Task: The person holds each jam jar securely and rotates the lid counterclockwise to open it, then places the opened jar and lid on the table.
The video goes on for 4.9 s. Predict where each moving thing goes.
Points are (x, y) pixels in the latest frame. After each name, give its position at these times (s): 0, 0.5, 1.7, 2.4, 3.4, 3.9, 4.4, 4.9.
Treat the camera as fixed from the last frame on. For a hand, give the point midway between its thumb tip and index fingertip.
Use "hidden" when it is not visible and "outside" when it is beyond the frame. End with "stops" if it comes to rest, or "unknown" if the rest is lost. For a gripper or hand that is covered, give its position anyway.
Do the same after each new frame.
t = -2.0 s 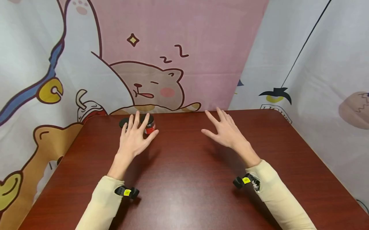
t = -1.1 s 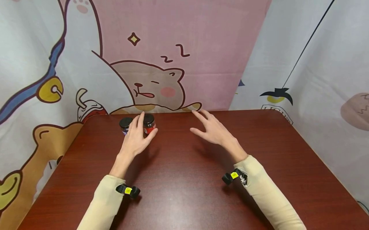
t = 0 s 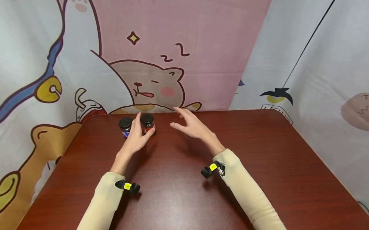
glass jam jar with red label: (148, 127) (148, 127) (151, 128) (152, 131) (162, 127) (172, 126) (183, 128) (189, 130)
black jar lid with white underside: (147, 118) (147, 118) (151, 120) (152, 124) (163, 117) (175, 117) (187, 120) (196, 124)
left hand: (150, 120) (150, 120) (156, 129) (161, 131) (170, 128) (180, 128) (191, 131) (195, 132)
right hand: (176, 116) (165, 115) (154, 122) (155, 125) (164, 119) (176, 119) (189, 121) (195, 123)

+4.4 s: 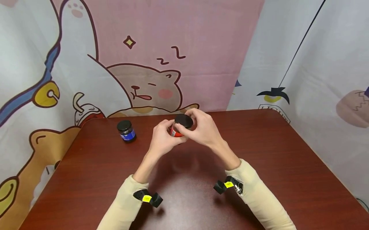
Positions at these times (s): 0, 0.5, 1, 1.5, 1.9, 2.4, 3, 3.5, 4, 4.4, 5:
glass jam jar with red label: (179, 129) (185, 131) (189, 135) (189, 141) (189, 145) (190, 147) (187, 138) (187, 138) (190, 140) (189, 140) (182, 131)
black jar lid with white underside: (183, 121) (192, 125) (196, 129) (194, 133) (194, 134) (193, 134) (196, 130) (196, 130) (196, 131) (195, 129) (196, 121)
left hand: (188, 132) (192, 133) (197, 138) (199, 147) (199, 150) (199, 149) (197, 142) (197, 141) (201, 144) (201, 143) (193, 134)
right hand: (185, 122) (192, 124) (195, 127) (193, 134) (191, 136) (190, 134) (195, 130) (196, 132) (195, 133) (195, 130) (198, 121)

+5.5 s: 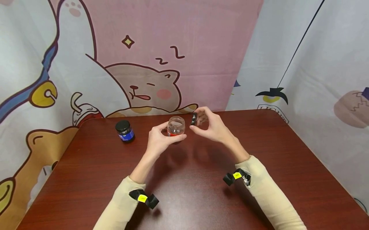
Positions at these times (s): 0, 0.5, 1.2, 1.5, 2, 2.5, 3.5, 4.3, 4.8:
glass jam jar with red label: (176, 129) (172, 128) (168, 126) (167, 126) (165, 127) stops
black jar lid with white underside: (194, 119) (192, 120) (187, 124) (185, 126) (181, 129) (180, 131) stops
left hand: (186, 130) (182, 128) (178, 127) (176, 127) (173, 129) (172, 130) (171, 129) (168, 125) (164, 123)
right hand: (197, 121) (195, 121) (190, 124) (190, 127) (185, 130) (184, 131) (184, 133) (185, 131) (184, 125)

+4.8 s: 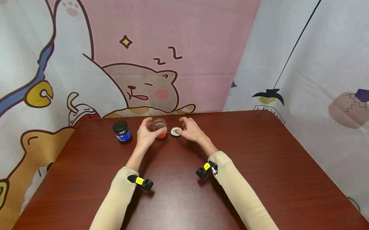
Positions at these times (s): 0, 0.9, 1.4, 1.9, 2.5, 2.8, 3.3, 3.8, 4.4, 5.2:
left hand: (162, 123) (157, 120) (152, 122) (146, 122) (137, 123) (132, 123) (126, 125) (123, 125) (124, 128) (128, 133)
right hand: (181, 125) (178, 117) (170, 117) (163, 118) (156, 119) (151, 120) (145, 124) (137, 124) (131, 126) (127, 128)

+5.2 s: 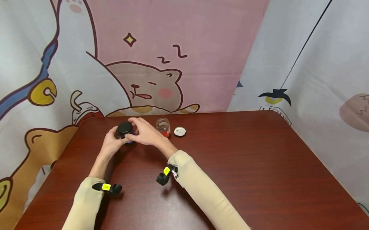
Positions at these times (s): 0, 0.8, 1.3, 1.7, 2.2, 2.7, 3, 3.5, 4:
glass jam jar with blue label: (127, 136) (128, 137) (127, 136) (127, 137) (130, 139) (133, 138) (140, 138) (151, 139) (163, 140)
black jar lid with white underside: (125, 128) (127, 130) (125, 128) (126, 128) (128, 129) (131, 128) (138, 128) (150, 129) (163, 130)
left hand: (131, 133) (134, 135) (132, 135) (133, 135) (136, 135) (141, 134) (148, 134) (158, 135) (170, 135)
right hand: (131, 128) (132, 130) (129, 130) (127, 131) (129, 131) (133, 130) (140, 130) (151, 130) (163, 131)

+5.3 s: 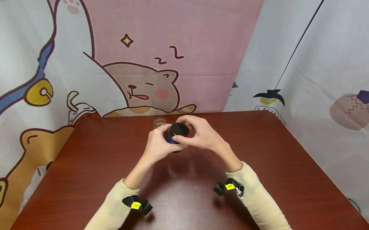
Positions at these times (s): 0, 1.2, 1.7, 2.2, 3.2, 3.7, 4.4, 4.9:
glass jam jar with blue label: (175, 139) (178, 152) (177, 151) (174, 143) (175, 145) (178, 151) (174, 144) (169, 140)
black jar lid with white underside: (179, 130) (181, 140) (179, 138) (181, 134) (182, 137) (182, 139) (184, 134) (186, 131)
left hand: (186, 137) (188, 153) (187, 152) (186, 143) (186, 145) (188, 150) (184, 144) (179, 140)
right hand: (179, 132) (181, 142) (181, 138) (183, 132) (182, 139) (182, 141) (184, 135) (188, 133)

